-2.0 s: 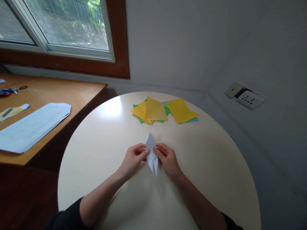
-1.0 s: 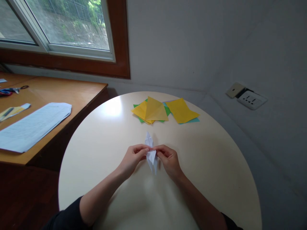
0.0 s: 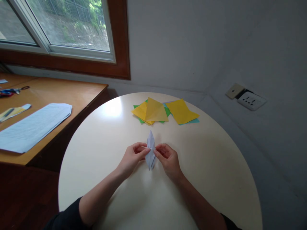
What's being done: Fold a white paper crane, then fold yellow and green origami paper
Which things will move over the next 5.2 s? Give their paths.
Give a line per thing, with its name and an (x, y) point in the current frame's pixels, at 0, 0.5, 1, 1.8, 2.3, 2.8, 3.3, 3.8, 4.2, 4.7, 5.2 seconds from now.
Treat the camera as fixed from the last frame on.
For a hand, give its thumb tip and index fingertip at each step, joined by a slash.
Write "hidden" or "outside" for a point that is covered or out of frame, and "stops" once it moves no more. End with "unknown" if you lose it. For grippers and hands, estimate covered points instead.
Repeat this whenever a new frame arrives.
white folded paper crane: (151, 151) (150, 150) (150, 151) (153, 153) (153, 152) (153, 146) (151, 142) stops
left hand: (152, 148)/(150, 148) (152, 149)/(147, 153) (153, 150)/(148, 153) (151, 150)/(152, 151) (152, 154)/(152, 149) (151, 154)/(153, 151) (151, 150)/(149, 154) (152, 149)/(148, 154) (152, 149)/(146, 154) stops

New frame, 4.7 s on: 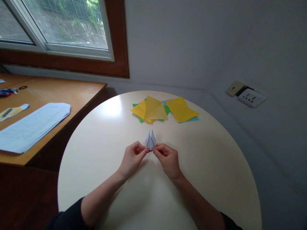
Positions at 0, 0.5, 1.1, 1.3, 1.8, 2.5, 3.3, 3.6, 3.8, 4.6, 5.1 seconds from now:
left hand: (151, 148)/(145, 153) (151, 147)/(144, 153) (150, 147)/(143, 153) (151, 148)/(146, 151) (151, 147)/(149, 148) (151, 146)/(141, 145) (150, 147)/(150, 149) (151, 147)/(147, 142) (150, 147)/(147, 147) (152, 148)/(149, 143) (149, 147)/(147, 141)
right hand: (153, 149)/(152, 151) (152, 149)/(153, 151) (153, 149)/(154, 152) (153, 148)/(155, 151) (155, 147)/(155, 149) (153, 147)/(158, 148) (153, 149)/(152, 148) (155, 148)/(152, 148) (155, 148)/(153, 147) (155, 147)/(155, 143) (154, 148)/(153, 148)

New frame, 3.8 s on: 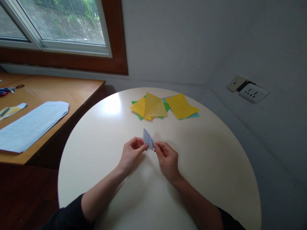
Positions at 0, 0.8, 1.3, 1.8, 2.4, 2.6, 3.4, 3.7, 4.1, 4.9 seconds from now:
white folded paper crane: (149, 141) (150, 138) (150, 137) (151, 144) (155, 138) (153, 137) (148, 137) (149, 141) stops
left hand: (150, 144)/(146, 144) (151, 145)/(148, 140) (149, 144)/(147, 139) (147, 145)/(147, 145) (143, 156)/(156, 143) (150, 148)/(155, 142) (152, 146)/(150, 147) (151, 145)/(150, 147) (150, 145)/(147, 147) (156, 151)/(153, 148)

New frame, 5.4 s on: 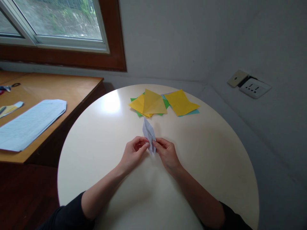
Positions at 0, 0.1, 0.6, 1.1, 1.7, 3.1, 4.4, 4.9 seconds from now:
white folded paper crane: (149, 136) (150, 135) (150, 134) (151, 134) (141, 134) (148, 140) stops
left hand: (150, 143)/(149, 143) (150, 143)/(148, 144) (154, 149)/(151, 149) (149, 146)/(148, 149) (147, 147)/(150, 144) (148, 143)/(150, 147) (147, 141)/(142, 143) (145, 140)/(140, 142)
right hand: (152, 142)/(150, 140) (151, 142)/(150, 140) (152, 141)/(152, 139) (151, 142)/(151, 139) (150, 149)/(144, 139) (153, 142)/(149, 143) (150, 143)/(153, 136) (148, 145)/(151, 133)

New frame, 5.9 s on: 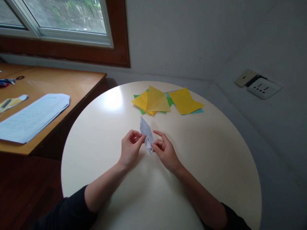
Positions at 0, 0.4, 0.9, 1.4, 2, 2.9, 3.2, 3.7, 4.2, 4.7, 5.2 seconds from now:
white folded paper crane: (147, 135) (144, 132) (145, 136) (146, 136) (146, 137) (149, 143) (153, 138) (149, 140) (150, 144) stops
left hand: (147, 135)/(141, 138) (145, 133)/(139, 136) (145, 132)/(147, 134) (145, 132)/(144, 135) (146, 134)/(144, 137) (152, 139)/(148, 142) (152, 136)/(153, 137) (149, 136)/(150, 136) (148, 140)/(152, 141) (149, 142)/(149, 147) (148, 147)/(146, 149)
right hand: (151, 144)/(152, 132) (152, 142)/(155, 135) (160, 138)/(157, 136) (165, 136)/(163, 136) (161, 138)/(162, 139) (155, 141)/(156, 134) (158, 138)/(160, 133) (153, 144)/(154, 140) (153, 147)/(152, 147) (151, 148)/(151, 150) (151, 146)/(152, 150)

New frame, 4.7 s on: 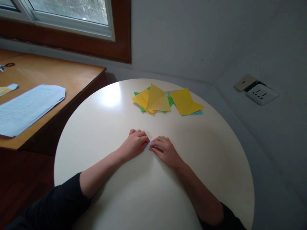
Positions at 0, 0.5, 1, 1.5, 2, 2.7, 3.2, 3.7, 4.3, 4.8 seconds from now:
left hand: (148, 142)/(148, 146) (147, 147)/(145, 148) (145, 146)/(145, 148) (146, 145)/(145, 148) (144, 146)/(143, 148) (140, 147)/(140, 149) (146, 159)/(153, 155) (145, 165)/(152, 157) (147, 153)/(156, 147) (144, 151)/(153, 144)
right hand: (150, 147)/(150, 150) (150, 146)/(151, 149) (150, 145)/(151, 149) (150, 145)/(151, 148) (150, 145)/(151, 149) (150, 145)/(152, 149) (150, 145)/(152, 147) (153, 145)/(154, 148) (154, 145)/(156, 148) (157, 146)/(156, 150)

